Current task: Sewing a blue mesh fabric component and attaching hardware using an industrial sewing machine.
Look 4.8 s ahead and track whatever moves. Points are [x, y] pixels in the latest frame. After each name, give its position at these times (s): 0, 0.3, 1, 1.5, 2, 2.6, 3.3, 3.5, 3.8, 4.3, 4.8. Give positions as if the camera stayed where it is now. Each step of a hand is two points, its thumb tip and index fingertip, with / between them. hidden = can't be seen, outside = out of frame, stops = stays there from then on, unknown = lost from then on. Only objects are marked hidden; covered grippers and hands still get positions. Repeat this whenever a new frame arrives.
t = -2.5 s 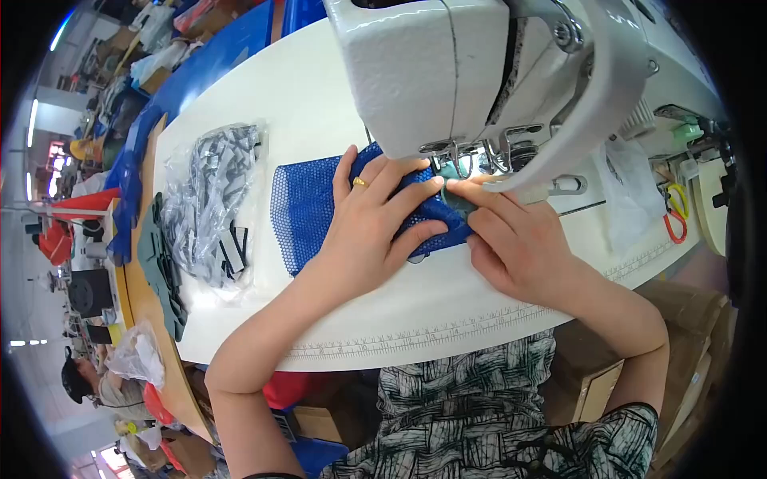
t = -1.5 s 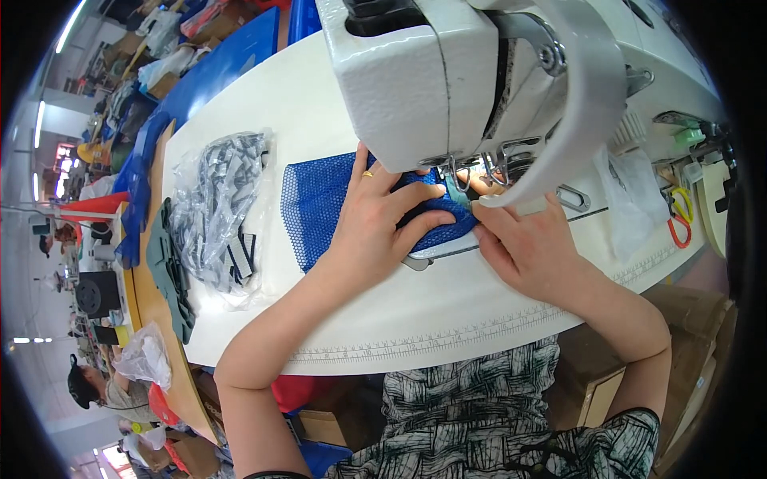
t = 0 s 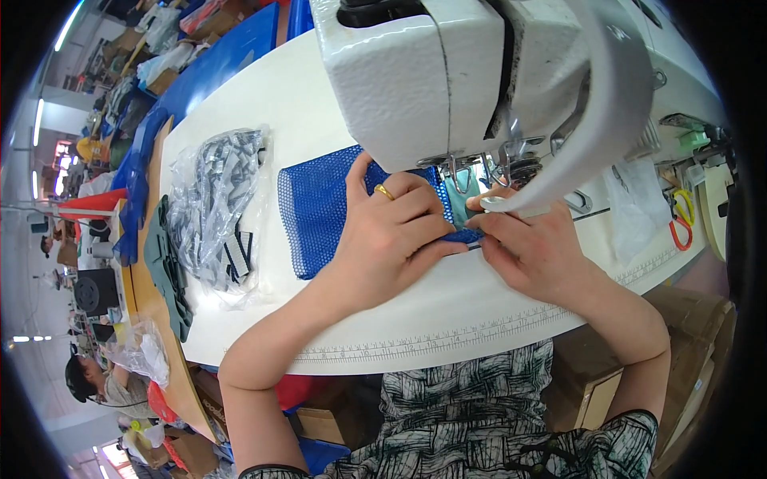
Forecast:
cream thread tension knob: [533, 210] [533, 210] [531, 197] [546, 194] [535, 203] stops
left hand: [452, 254]/[440, 236] [461, 260]/[448, 227] [464, 251]/[449, 222] [465, 252]/[460, 221] [467, 246]/[458, 226] [428, 253]/[434, 242] [442, 208]/[442, 208] [441, 209]/[440, 204] [445, 216]/[441, 215] [432, 199]/[435, 202] [430, 192]/[435, 193]
right hand: [486, 241]/[476, 224] [499, 244]/[488, 213] [558, 182]/[496, 224] [574, 168]/[522, 229] [472, 273]/[471, 206] [478, 259]/[474, 241] stops

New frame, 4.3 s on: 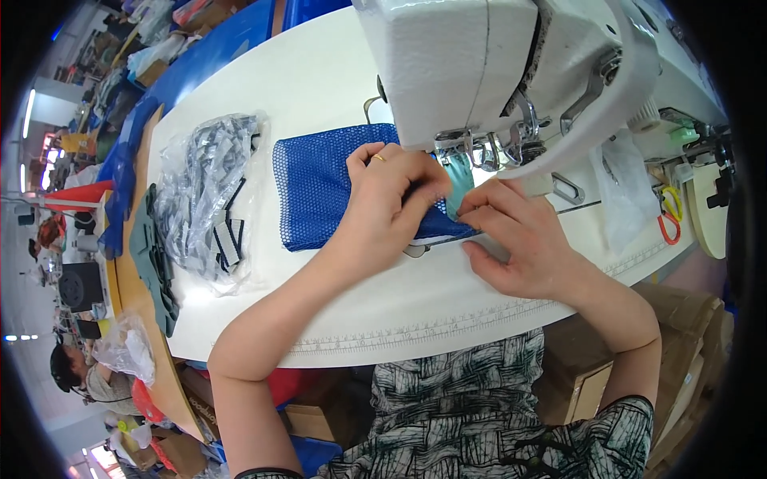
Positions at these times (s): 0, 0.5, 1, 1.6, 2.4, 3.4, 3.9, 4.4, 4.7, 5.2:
blue mesh fabric piece: [328, 189] [325, 187] [324, 177] [311, 182] [327, 202] [343, 191] [328, 196] [323, 203] stops
green fabric label patch: [459, 183] [455, 185] [452, 188] [453, 187] [458, 196] [454, 209] [451, 190] [448, 195] stops
left hand: [429, 186]/[431, 189] [427, 179]/[431, 180] [425, 216]/[429, 216] [395, 159]/[405, 163] [430, 250]/[440, 237] [433, 257]/[438, 248] [449, 217]/[429, 219] [453, 188]/[438, 197] [451, 196]/[429, 205] [445, 183]/[435, 196]
right hand: [475, 248]/[470, 225] [476, 250]/[467, 224] [476, 251]/[463, 226] [475, 252]/[465, 228] [479, 249]/[473, 231] [469, 263]/[474, 252] [468, 265]/[461, 253] stops

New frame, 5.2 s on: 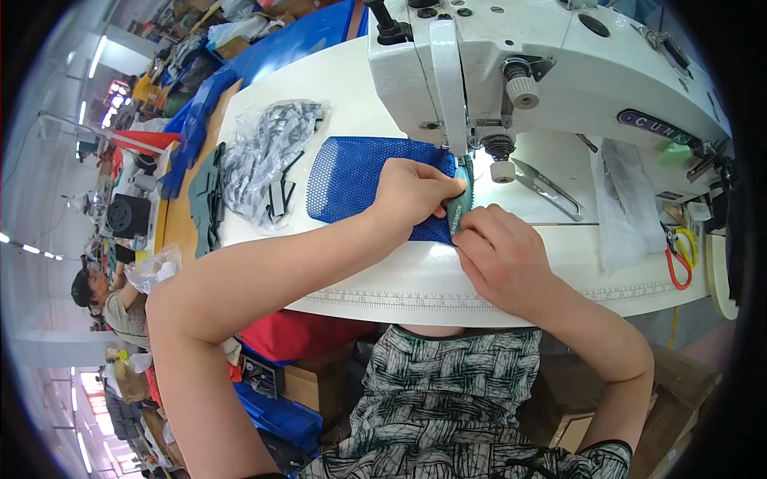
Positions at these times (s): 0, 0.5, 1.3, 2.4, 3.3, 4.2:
blue mesh fabric piece: [360, 180] [360, 181] [354, 172] [367, 186] [372, 189] [373, 188]
green fabric label patch: [461, 195] [462, 204] [466, 198] [474, 188] [479, 201] [477, 202]
left hand: [464, 185]/[455, 195] [467, 189]/[455, 199] [435, 229]/[441, 198] [454, 221]/[464, 207] [456, 235]/[462, 228] [458, 241]/[457, 231]
right hand: [467, 254]/[468, 244] [487, 231]/[476, 208] [493, 223]/[466, 192] [481, 229]/[476, 222] [505, 206]/[494, 181] [508, 216]/[492, 200]

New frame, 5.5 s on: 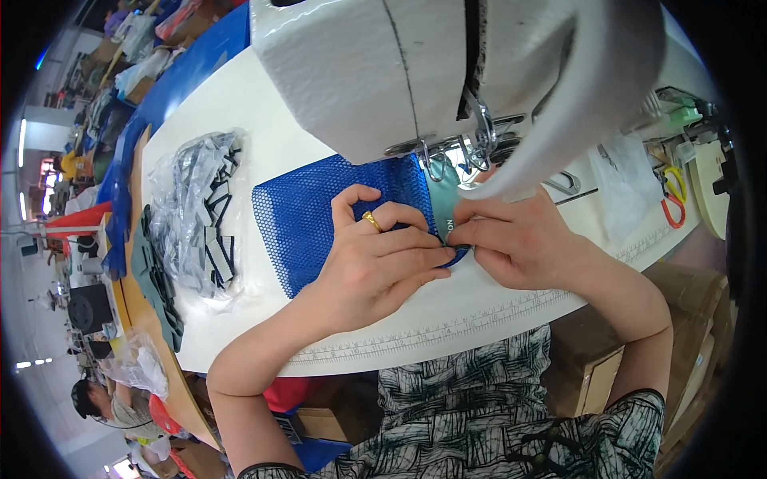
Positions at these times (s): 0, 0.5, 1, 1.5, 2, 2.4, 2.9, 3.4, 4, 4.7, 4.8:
green fabric label patch: [445, 200] [445, 194] [441, 182] [448, 178] [450, 176] [449, 178] [445, 183] [456, 204] stops
left hand: [430, 270]/[442, 261] [415, 228]/[425, 224] [424, 260]/[417, 227] [438, 266]/[431, 219] [437, 264]/[429, 209] [440, 267]/[430, 210] [439, 268]/[434, 201] [436, 266]/[431, 203] [439, 266]/[431, 198] [433, 264]/[430, 197] [432, 262]/[428, 196]
right hand: [478, 246]/[465, 242] [481, 244]/[465, 240] [463, 236]/[450, 235] [454, 223]/[468, 216] [465, 217]/[470, 209] [468, 220]/[471, 215] [473, 234]/[463, 219] [485, 204]/[447, 179] [491, 215]/[449, 189] [484, 210]/[456, 180] [481, 209]/[458, 180]

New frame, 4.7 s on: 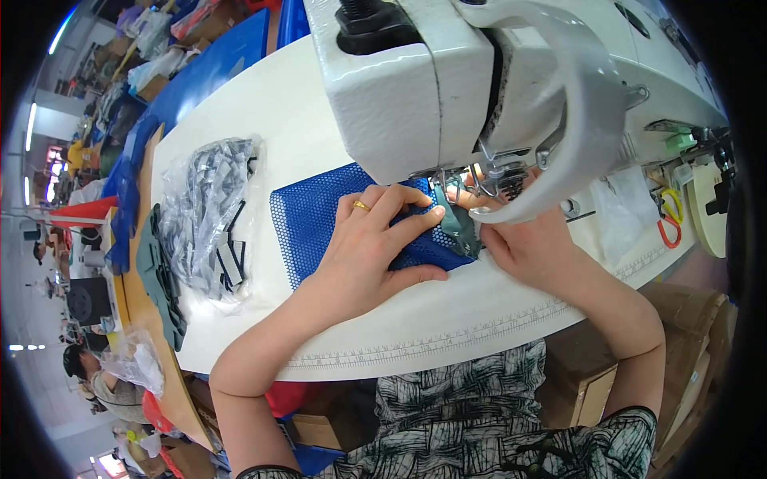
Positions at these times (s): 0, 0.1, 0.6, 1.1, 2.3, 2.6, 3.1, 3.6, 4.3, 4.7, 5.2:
green fabric label patch: [458, 223] [456, 222] [456, 218] [457, 223] [453, 217] [451, 221] [451, 212] [446, 215] [445, 208] stops
left hand: [438, 278]/[438, 215] [437, 276]/[436, 213] [434, 273]/[435, 217] [435, 274]/[435, 224] [445, 284]/[438, 275] [444, 271]/[428, 263] [440, 233]/[424, 236] [434, 212]/[428, 219] [449, 230]/[428, 245] [442, 229]/[429, 246] [442, 231]/[429, 250]
right hand: [488, 229]/[462, 199] [485, 227]/[465, 200] [492, 228]/[471, 202] [484, 225]/[455, 203] [486, 238]/[470, 223] [486, 263]/[473, 255] [473, 269]/[467, 260] [469, 266]/[464, 258] [477, 231]/[467, 205] [476, 234]/[467, 206] [475, 235]/[448, 205]

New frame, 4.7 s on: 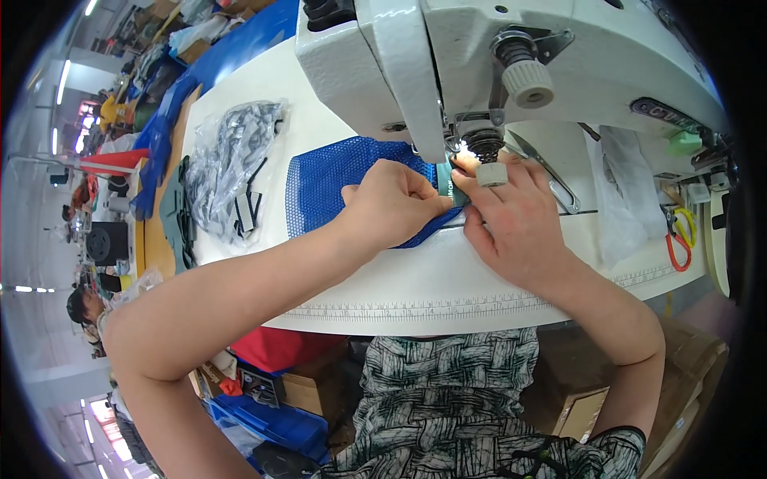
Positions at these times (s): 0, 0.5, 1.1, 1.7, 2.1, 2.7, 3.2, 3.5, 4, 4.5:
green fabric label patch: [449, 183] [449, 181] [451, 194] [454, 185] [454, 183] [456, 181] [457, 187] stops
left hand: [445, 205]/[430, 219] [444, 207]/[428, 223] [430, 216]/[432, 201] [432, 211]/[437, 201] [430, 210]/[443, 198] [435, 217]/[432, 208] [434, 218]/[446, 198] [433, 219]/[447, 199] [435, 217]/[443, 196] [434, 201]/[439, 189]
right hand: [475, 214]/[469, 184] [475, 215]/[450, 181] [485, 232]/[459, 211] [458, 216]/[475, 194] [459, 229]/[475, 207] [470, 214]/[477, 212] [476, 229]/[472, 221] [486, 222]/[463, 195] [486, 217]/[463, 192] [488, 214]/[467, 184]

